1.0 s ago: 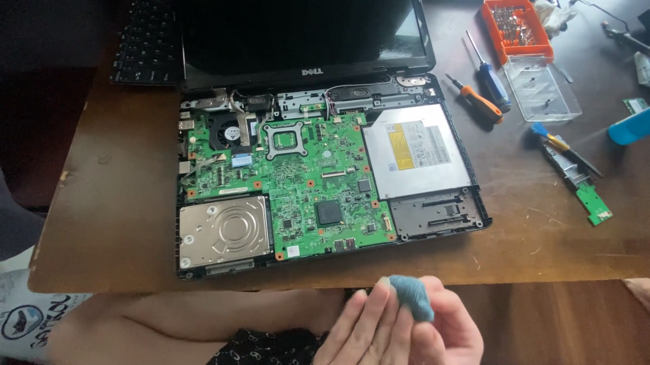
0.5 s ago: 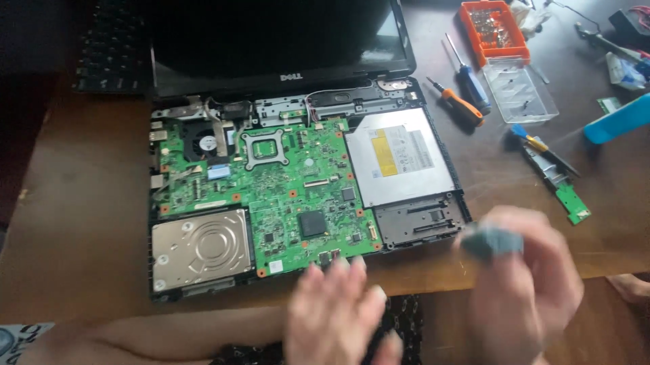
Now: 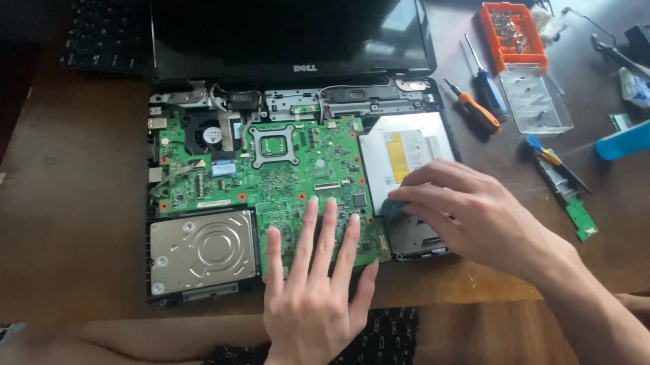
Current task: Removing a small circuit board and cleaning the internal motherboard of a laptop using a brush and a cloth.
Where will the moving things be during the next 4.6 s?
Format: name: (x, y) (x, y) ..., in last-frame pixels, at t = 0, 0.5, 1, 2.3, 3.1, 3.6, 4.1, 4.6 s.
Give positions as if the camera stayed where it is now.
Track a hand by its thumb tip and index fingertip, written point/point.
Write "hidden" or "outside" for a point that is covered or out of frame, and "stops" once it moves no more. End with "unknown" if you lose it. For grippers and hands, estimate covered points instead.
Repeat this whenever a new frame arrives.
small blue-gray cloth: (393, 208) (370, 197) (358, 131) (447, 101) (440, 117) (369, 144) (441, 130) (372, 157)
right hand: (407, 206)/(390, 194) (376, 197)/(368, 191) (363, 123)/(359, 120) (451, 99)/(450, 90) (438, 111)/(445, 106) (373, 142)/(381, 140) (445, 123)/(456, 120) (374, 155)/(389, 153)

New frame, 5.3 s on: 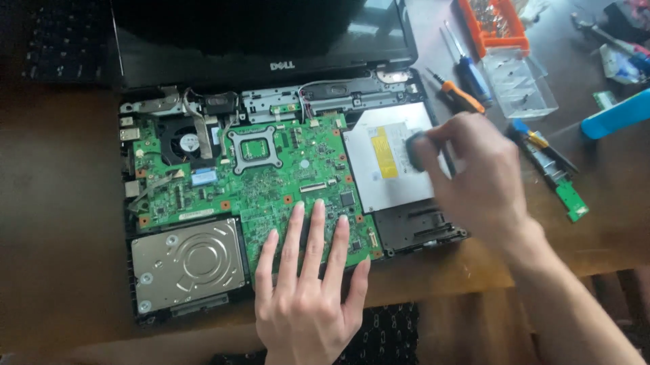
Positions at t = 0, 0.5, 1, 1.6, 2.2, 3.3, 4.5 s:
small blue-gray cloth: (416, 150) (423, 153) (367, 187) (442, 163) (439, 182) (417, 107) (470, 318)
right hand: (417, 141)/(431, 146) (423, 145)/(437, 144) (373, 178)/(387, 181) (445, 158)/(459, 158) (439, 174)/(454, 176) (421, 93)/(434, 94) (477, 339)/(500, 305)

